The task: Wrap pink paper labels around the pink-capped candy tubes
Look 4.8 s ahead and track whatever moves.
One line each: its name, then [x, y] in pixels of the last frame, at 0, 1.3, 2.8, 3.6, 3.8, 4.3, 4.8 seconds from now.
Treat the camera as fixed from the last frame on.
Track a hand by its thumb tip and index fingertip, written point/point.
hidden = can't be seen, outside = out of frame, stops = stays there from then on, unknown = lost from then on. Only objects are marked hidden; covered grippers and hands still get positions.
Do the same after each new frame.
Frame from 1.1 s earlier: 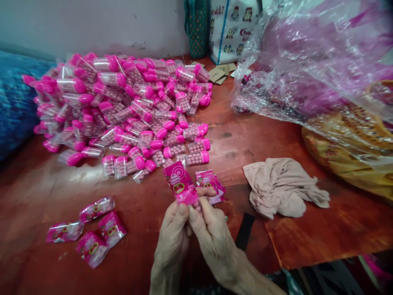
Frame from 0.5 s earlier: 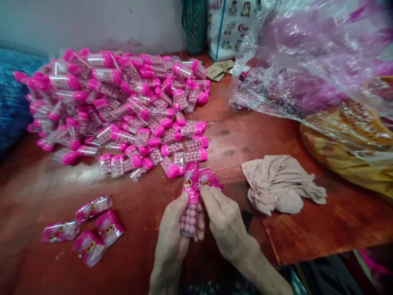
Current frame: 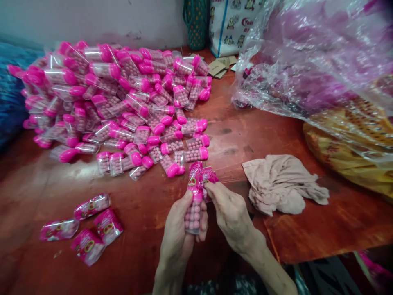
pink-capped candy tube: [194, 211] [196, 202] [194, 197] stops
pink printed label sleeve: [196, 179] [194, 175] [193, 173] [192, 173] [193, 172] [195, 175] [201, 174]
left hand: [192, 191]/[206, 207] [194, 189]/[202, 201] [199, 195]/[200, 204] [196, 192]/[199, 199] [196, 192]/[200, 200] [198, 194]/[200, 202] [203, 197]/[204, 202]
right hand: [210, 197]/[200, 195] [211, 193]/[203, 197] [209, 194]/[201, 192] [213, 188]/[205, 179] [211, 192]/[200, 182] [212, 193]/[203, 194] [203, 186]/[198, 195]

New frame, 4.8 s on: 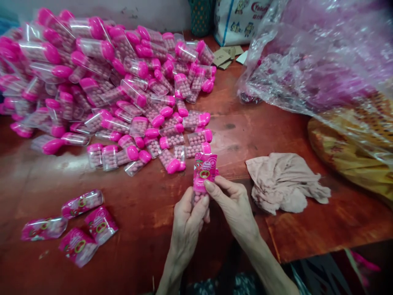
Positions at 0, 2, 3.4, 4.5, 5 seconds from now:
pink-capped candy tube: [199, 195] [197, 209] [193, 215] [199, 210] [198, 221]
pink printed label sleeve: [204, 171] [179, 190] [172, 194] [176, 190] [172, 197]
left hand: [207, 196]/[207, 201] [191, 203]/[197, 196] [180, 194]/[196, 198] [189, 194]/[197, 189] [189, 206]/[201, 212]
right hand: [208, 184]/[202, 193] [195, 222]/[191, 206] [189, 225]/[187, 201] [196, 221]/[190, 206] [191, 225]/[182, 210]

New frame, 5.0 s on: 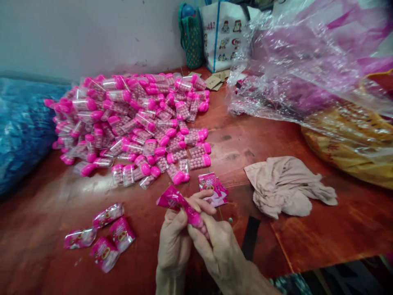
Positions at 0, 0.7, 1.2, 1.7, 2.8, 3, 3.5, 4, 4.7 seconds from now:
pink-capped candy tube: [198, 223] [197, 216] [194, 214] [202, 214] [193, 220] [192, 230] [191, 251] [190, 236] [213, 217]
pink printed label sleeve: [174, 201] [177, 195] [172, 193] [178, 200] [179, 191] [184, 193] [186, 203] [181, 194] [178, 196]
left hand: [187, 208]/[199, 213] [183, 193]/[192, 193] [179, 191]/[186, 192] [187, 198]/[195, 197] [181, 189]/[192, 189] [189, 191]/[198, 193] [192, 203]/[201, 203] [187, 193]/[194, 194] [181, 193]/[188, 192]
right hand: [191, 226]/[185, 214] [191, 219]/[186, 213] [190, 219]/[183, 206] [196, 214]/[190, 209] [188, 221]/[192, 234] [188, 231]/[196, 245] [185, 258]/[185, 264] [189, 242]/[188, 247] [210, 222]/[216, 216]

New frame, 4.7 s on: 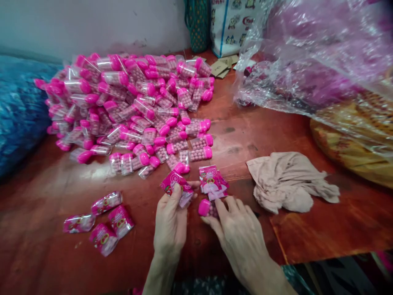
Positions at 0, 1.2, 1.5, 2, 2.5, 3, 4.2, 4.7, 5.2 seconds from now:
pink printed label sleeve: [177, 187] [196, 201] [196, 204] [196, 205] [186, 206] [189, 201] [195, 200] [193, 201] [171, 202]
left hand: [182, 185]/[188, 184] [185, 200]/[184, 195] [187, 200]/[181, 194] [186, 200]/[188, 202] [174, 198]/[171, 197] [179, 193]/[186, 194] [189, 196]/[201, 190] [190, 196]/[195, 192] [163, 193]/[162, 192]
right hand: [209, 213]/[216, 208] [212, 199]/[201, 192] [215, 200]/[202, 190] [217, 203]/[205, 195] [207, 203]/[202, 192] [204, 204]/[197, 202] [209, 199]/[210, 204] [200, 211]/[196, 216] [212, 217]/[213, 205]

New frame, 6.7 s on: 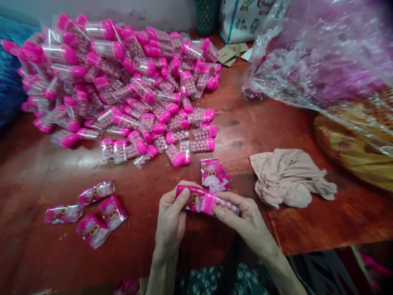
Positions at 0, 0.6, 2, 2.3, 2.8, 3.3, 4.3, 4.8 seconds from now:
pink-capped candy tube: [220, 206] [214, 203] [217, 199] [218, 205] [215, 204] [217, 202] [219, 198] [219, 196]
pink printed label sleeve: [192, 198] [189, 191] [208, 176] [229, 183] [226, 180] [236, 183] [232, 177] [217, 172]
left hand: [190, 189]/[196, 187] [198, 190]/[185, 179] [217, 195]/[223, 192] [229, 205]/[230, 201] [225, 204]/[226, 202] [226, 208]/[230, 204] [226, 197]/[228, 200] [210, 191]/[217, 189]
right hand: [215, 209]/[210, 200] [211, 206]/[207, 206] [237, 197]/[230, 186] [227, 194]/[222, 198] [226, 194]/[219, 188] [226, 199]/[222, 193] unknown

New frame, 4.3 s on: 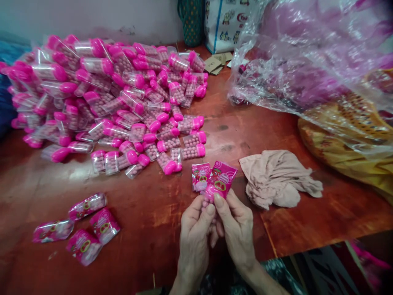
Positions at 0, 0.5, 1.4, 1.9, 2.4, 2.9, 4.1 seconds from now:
pink-capped candy tube: [208, 204] [208, 203] [208, 206] [210, 206] [205, 199] [202, 208] [207, 215]
pink printed label sleeve: [220, 182] [205, 178] [211, 178] [211, 179] [203, 174] [180, 187] [194, 191]
left hand: [214, 203]/[217, 206] [200, 198]/[206, 195] [205, 197]/[213, 209] [208, 201]/[207, 205] [201, 196]/[202, 199] [195, 198]/[195, 191] [202, 209]/[213, 202]

